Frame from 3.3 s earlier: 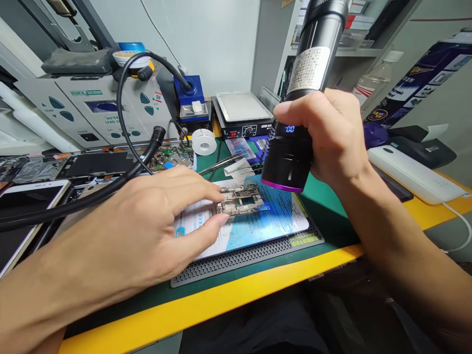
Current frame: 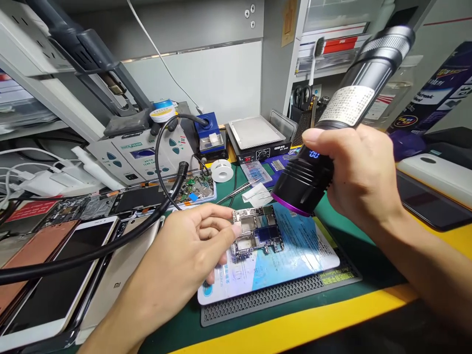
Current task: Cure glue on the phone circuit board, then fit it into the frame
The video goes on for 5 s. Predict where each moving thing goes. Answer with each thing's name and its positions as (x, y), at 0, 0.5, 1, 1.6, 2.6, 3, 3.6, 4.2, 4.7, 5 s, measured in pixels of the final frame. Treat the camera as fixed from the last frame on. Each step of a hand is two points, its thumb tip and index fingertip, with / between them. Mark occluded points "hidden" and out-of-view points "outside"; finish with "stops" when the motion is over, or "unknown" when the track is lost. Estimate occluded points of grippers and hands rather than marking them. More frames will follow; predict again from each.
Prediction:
black UV flashlight: (341, 120) (332, 124) (314, 135) (315, 149) (285, 137) (288, 139) (301, 144) (303, 148) (310, 142) (305, 134)
left hand: (245, 222)/(233, 219) (248, 245)/(237, 216) (246, 254)/(238, 227) (240, 254)/(240, 211) (249, 254)/(238, 219) (246, 258)/(237, 210) (245, 253)/(240, 206) (242, 252)/(242, 203) (241, 253)/(237, 205) (240, 254)/(237, 205)
right hand: (307, 133)/(329, 162) (299, 139)/(318, 163) (271, 168)/(289, 179) (270, 181)/(281, 179) (249, 167)/(267, 168) (257, 170)/(273, 165) (265, 175)/(287, 182) (273, 173)/(297, 187) (277, 167)/(299, 177) (274, 169)/(290, 165)

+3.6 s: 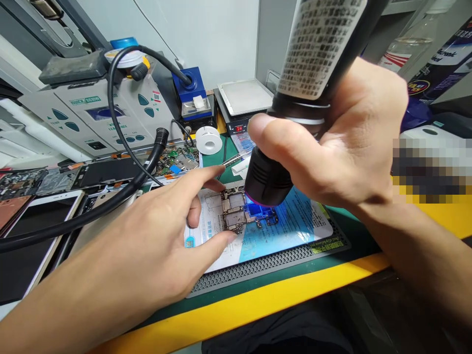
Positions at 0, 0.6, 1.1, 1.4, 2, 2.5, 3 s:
black UV flashlight: (321, 54) (327, 52) (335, 50) (324, 49) (321, 53) (314, 62) (307, 64)
left hand: (234, 225)/(228, 174) (230, 224)/(231, 171) (228, 225)/(225, 173) (228, 226)/(225, 172) (230, 223)/(226, 173) (231, 226)/(229, 173) (222, 212)/(222, 176)
right hand: (261, 120)/(291, 128) (273, 113)/(306, 131) (278, 109)/(309, 120) (273, 119)/(295, 109) (272, 105)/(283, 116) (256, 119)/(278, 122) (256, 117)/(268, 131)

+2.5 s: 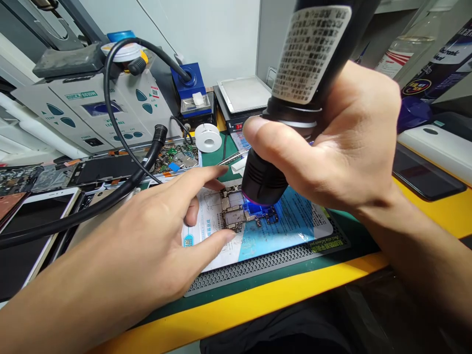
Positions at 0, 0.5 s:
left hand: (228, 226)/(227, 173) (219, 212)/(220, 175)
right hand: (254, 119)/(276, 123) (254, 117)/(266, 132)

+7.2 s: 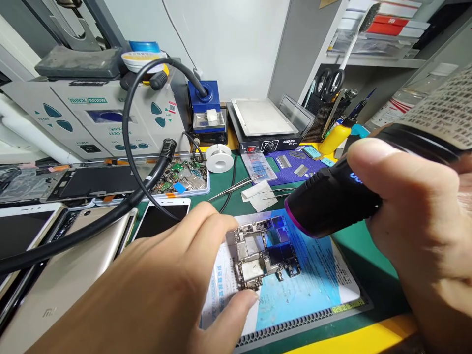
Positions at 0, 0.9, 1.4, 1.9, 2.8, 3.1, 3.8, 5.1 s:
black UV flashlight: (417, 143) outside hidden hidden hidden hidden hidden hidden
phone circuit board: (266, 252) (265, 241) (224, 174) (219, 171) (215, 172) (214, 170) (209, 166) (272, 235)
left hand: (230, 277)/(239, 240) (245, 273)/(233, 227) (170, 175)/(177, 278) (165, 172)/(230, 247) unknown
right hand: (364, 138)/(347, 160) (375, 128)/(384, 160) unknown

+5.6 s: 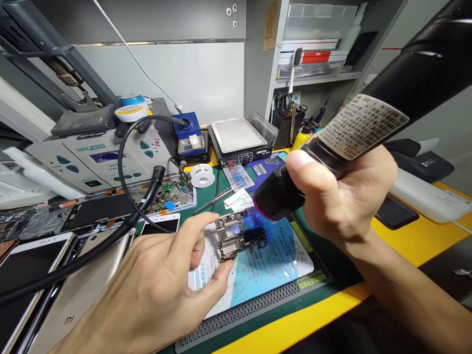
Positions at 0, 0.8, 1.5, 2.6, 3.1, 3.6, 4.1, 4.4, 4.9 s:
black UV flashlight: (361, 128) (359, 126) (350, 133) (342, 137) (339, 138) (330, 140) stops
right hand: (294, 154)/(316, 170) (292, 156)/(316, 174) (291, 159)/(319, 176) (284, 161)/(306, 173) (284, 161)/(306, 175) (286, 163)/(310, 175) stops

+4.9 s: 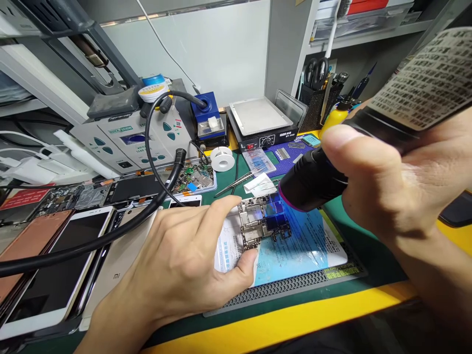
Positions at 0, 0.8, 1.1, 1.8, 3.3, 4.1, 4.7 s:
black UV flashlight: (407, 98) outside hidden outside hidden hidden (401, 98)
phone circuit board: (263, 219) (243, 187) (233, 177) (228, 175) (226, 171) (254, 218) (264, 228)
left hand: (244, 244)/(240, 201) (225, 201)/(218, 214) (200, 184)/(230, 214) (192, 181)/(233, 217) (189, 178)/(225, 216) (243, 244)/(227, 214) (245, 262)/(242, 217)
right hand: (330, 132)/(367, 147) (375, 100)/(410, 137) (429, 73)/(424, 133) (405, 82)/(384, 121) (389, 95)/(369, 136) (389, 85)/(395, 130) (327, 120)/(346, 143)

